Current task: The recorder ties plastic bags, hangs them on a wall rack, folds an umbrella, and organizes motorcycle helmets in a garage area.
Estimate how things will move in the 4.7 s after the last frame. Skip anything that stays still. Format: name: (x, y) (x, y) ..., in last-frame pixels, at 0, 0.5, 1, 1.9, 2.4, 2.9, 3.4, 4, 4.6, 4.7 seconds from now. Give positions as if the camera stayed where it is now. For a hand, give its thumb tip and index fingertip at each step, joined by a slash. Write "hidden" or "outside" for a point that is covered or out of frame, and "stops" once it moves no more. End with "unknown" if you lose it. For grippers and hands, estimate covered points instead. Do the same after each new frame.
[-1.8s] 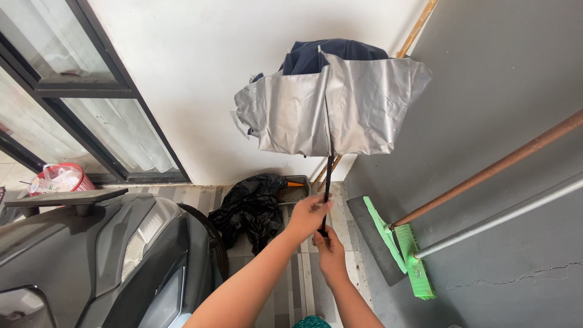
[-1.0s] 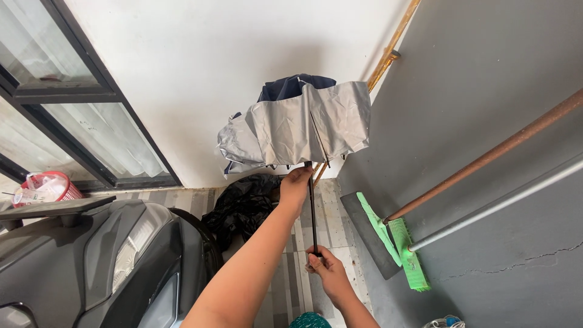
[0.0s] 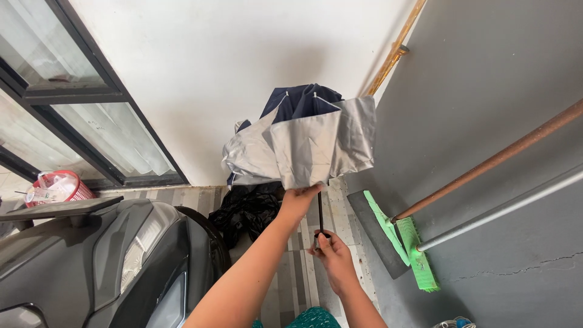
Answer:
silver and navy folding umbrella: (305, 141) (311, 167) (322, 169) (323, 176) (319, 188) (314, 185) (306, 180) (305, 189) (311, 188) (312, 188)
left hand: (319, 188)/(317, 188) (323, 208)/(324, 211) (322, 205)/(323, 206) (285, 216)/(271, 221) (312, 208)/(305, 212) (298, 213)/(299, 209) (279, 200)/(281, 195) (285, 197)/(286, 192) (301, 220)/(301, 207) (304, 223)/(304, 209)
right hand: (321, 234)/(314, 233) (331, 205)/(317, 217) (330, 214)/(319, 219) (333, 222)/(329, 220) (315, 235)/(308, 238) (300, 240)/(317, 234) (375, 193)/(383, 198) (329, 204)/(323, 190) (318, 201)/(334, 193) (321, 203)/(332, 193)

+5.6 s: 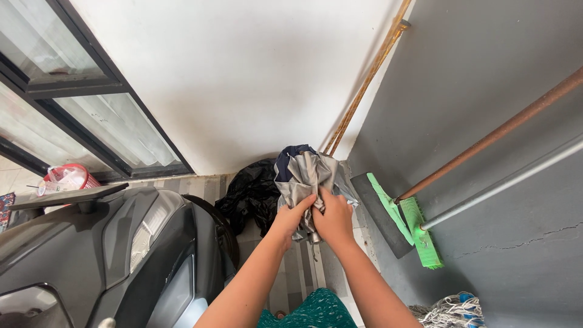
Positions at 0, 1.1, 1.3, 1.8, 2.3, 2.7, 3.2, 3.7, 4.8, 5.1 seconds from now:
silver and navy folding umbrella: (310, 182) (320, 206) stops
left hand: (312, 197)/(312, 198) (287, 218)/(264, 203) (287, 235)/(268, 218) (290, 236)/(274, 219) (282, 230)/(272, 213) (281, 226)/(273, 211) (281, 225)/(273, 210) (273, 222)/(267, 206) (264, 212)/(262, 196) (273, 215)/(270, 200)
right hand: (315, 206)/(319, 193) (444, 268)/(449, 257) (450, 275)/(454, 264) (425, 257)/(433, 243) (412, 244)/(420, 229) (411, 240)/(420, 225) (406, 239)/(412, 224) (396, 236)/(403, 223) (381, 230)/(388, 218) (381, 237)/(387, 226)

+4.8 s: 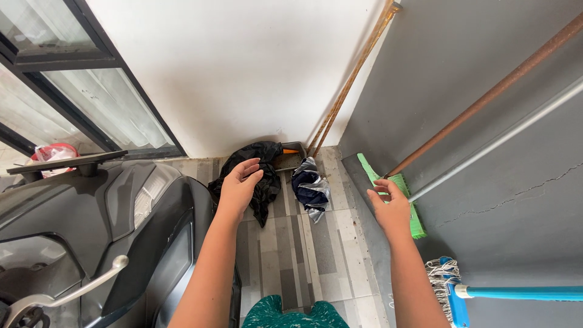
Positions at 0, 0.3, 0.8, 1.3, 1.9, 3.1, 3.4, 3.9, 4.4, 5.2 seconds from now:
silver and navy folding umbrella: (311, 188) (311, 188) (311, 188) (311, 188) (311, 186) (300, 215) (298, 212) (299, 210) (313, 220) (312, 180)
left hand: (260, 173)/(258, 159) (269, 177)/(266, 165) (291, 188)/(288, 180) (308, 188)/(306, 184) (304, 205)/(302, 201) (301, 212)/(300, 207) (300, 216)/(299, 211) (299, 218)/(298, 214) (288, 203)/(286, 197) (302, 158)/(304, 150)
right hand: (369, 192)/(376, 182) (369, 200)/(375, 191) (360, 200)/(361, 196) (335, 201)/(335, 199) (325, 209)/(327, 203) (318, 248)/(319, 248) (316, 240)/(318, 238) (314, 236)/(315, 234) (309, 210)/(308, 209) (319, 155)/(318, 151)

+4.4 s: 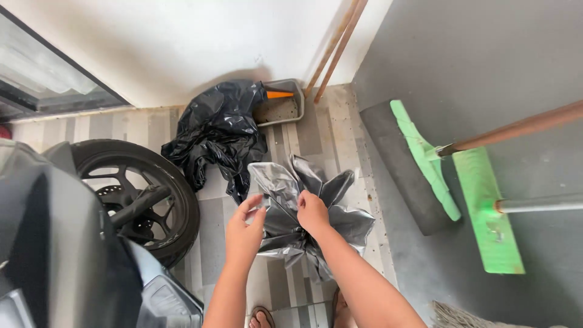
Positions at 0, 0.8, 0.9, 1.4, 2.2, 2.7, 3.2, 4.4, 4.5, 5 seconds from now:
silver and navy folding umbrella: (310, 223) (298, 211) (303, 207) (306, 236) (299, 234) (300, 246) (298, 262) (264, 252) (264, 278) (264, 278)
left hand: (263, 210)/(261, 196) (249, 189)/(261, 151) (265, 189)/(273, 146) unknown
right hand: (305, 204)/(302, 203) (313, 175)/(311, 159) (297, 169)/(301, 153) unknown

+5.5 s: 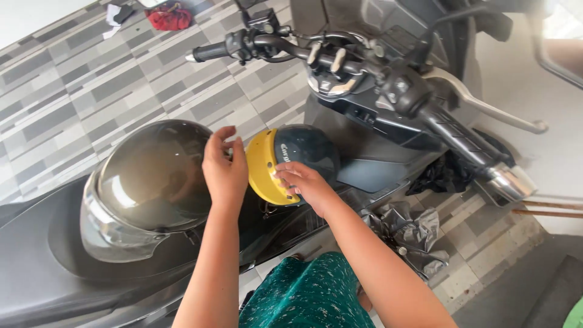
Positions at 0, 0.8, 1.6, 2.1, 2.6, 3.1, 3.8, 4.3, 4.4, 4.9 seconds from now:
bronze helmet with clear visor: (150, 182) (195, 175) (184, 177) (167, 177) (162, 177) (263, 168) (435, 249) (548, 291) (560, 292) outside
teal helmet with yellow peak: (293, 162) (293, 162) (293, 162) (327, 205) (331, 213) (324, 262) (363, 293) outside outside outside
left hand: (240, 142)/(235, 131) (96, 178)/(80, 181) (73, 189)/(73, 193) (339, 220)/(329, 195) (339, 215)/(339, 205) (309, 214)/(320, 212) (356, 254)/(371, 254) (452, 266)/(473, 275) (455, 258)/(480, 274) (501, 250)/(517, 266)
right hand: (285, 174)/(278, 169) (221, 128)/(210, 137) (219, 132)/(194, 146) (239, 137)/(215, 148) (246, 146)/(216, 155) (347, 181)/(316, 170) outside outside outside outside

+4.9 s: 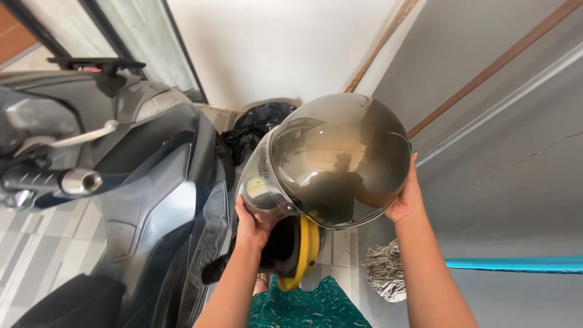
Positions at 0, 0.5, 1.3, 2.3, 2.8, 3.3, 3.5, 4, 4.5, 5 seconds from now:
bronze helmet with clear visor: (332, 161) (336, 145) (347, 141) (316, 163) (302, 171) (292, 164) (291, 161) (287, 153) (280, 158) (281, 169)
teal helmet with yellow peak: (282, 251) (285, 220) (290, 195) (297, 221) (290, 230) (289, 224) (287, 222) (288, 215) (283, 222) (283, 235)
left hand: (238, 194)/(263, 191) (247, 159)/(262, 165) (270, 128)/(282, 144) (275, 162)/(282, 176) (268, 173)/(275, 187) (260, 169)/(271, 180) (259, 167)/(269, 178) (260, 161)/(270, 170) (263, 167)/(272, 175) (267, 182)/(277, 188)
right hand: (417, 153)/(382, 153) (402, 159)/(365, 156) (338, 198)/(353, 180) (351, 211)/(356, 207) (340, 216)/(338, 212) (334, 209)/(336, 208) (337, 201)/(338, 201) (337, 188)/(330, 199) (313, 163)/(312, 169) (292, 170)/(291, 172)

